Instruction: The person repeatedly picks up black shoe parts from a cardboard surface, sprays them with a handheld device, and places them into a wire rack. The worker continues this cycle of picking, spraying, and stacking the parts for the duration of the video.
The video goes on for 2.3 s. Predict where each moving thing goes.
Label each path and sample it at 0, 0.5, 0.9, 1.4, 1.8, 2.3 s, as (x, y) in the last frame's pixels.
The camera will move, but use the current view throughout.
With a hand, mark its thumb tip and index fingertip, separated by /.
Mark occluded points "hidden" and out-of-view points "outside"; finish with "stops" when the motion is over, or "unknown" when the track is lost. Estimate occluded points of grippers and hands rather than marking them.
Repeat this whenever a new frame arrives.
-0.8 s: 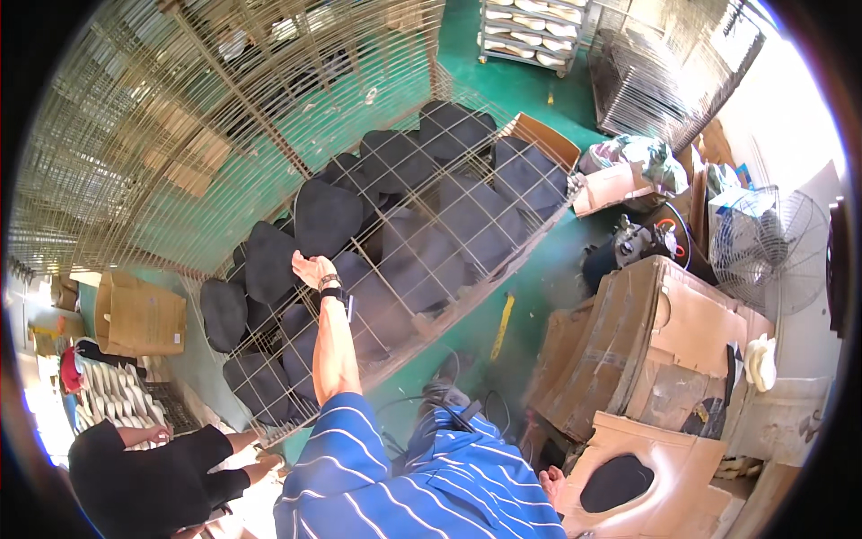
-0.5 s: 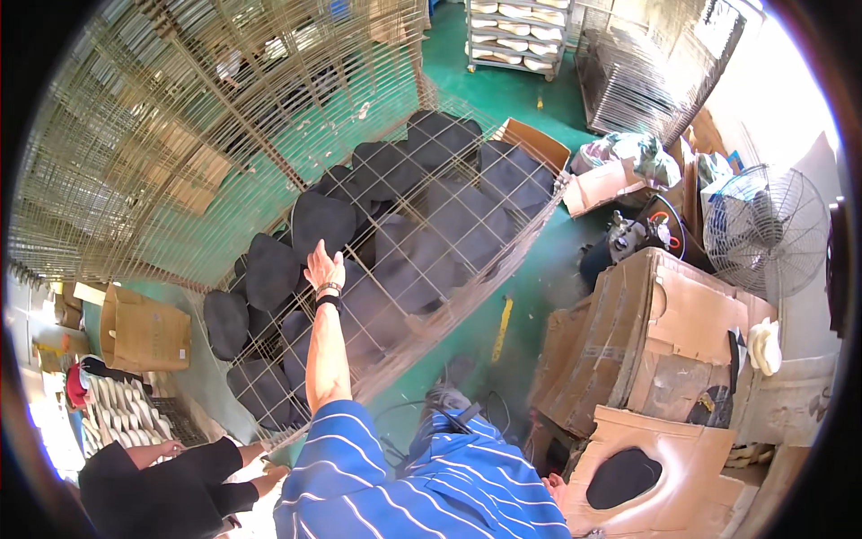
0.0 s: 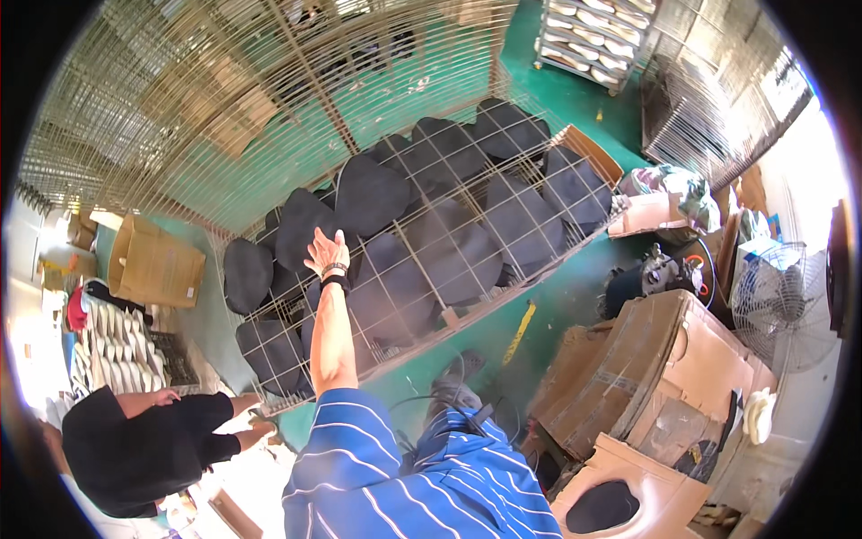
left hand: (338, 235)/(317, 230) (316, 240)/(297, 230) (337, 229)/(317, 217) (367, 228)/(346, 212) (346, 222)/(328, 213) (445, 248)/(441, 225)
right hand: (532, 482)/(540, 480) (535, 478)/(543, 476) (532, 480)/(538, 477) (525, 483)/(531, 481) (528, 486)/(533, 481) (529, 497)/(527, 499)

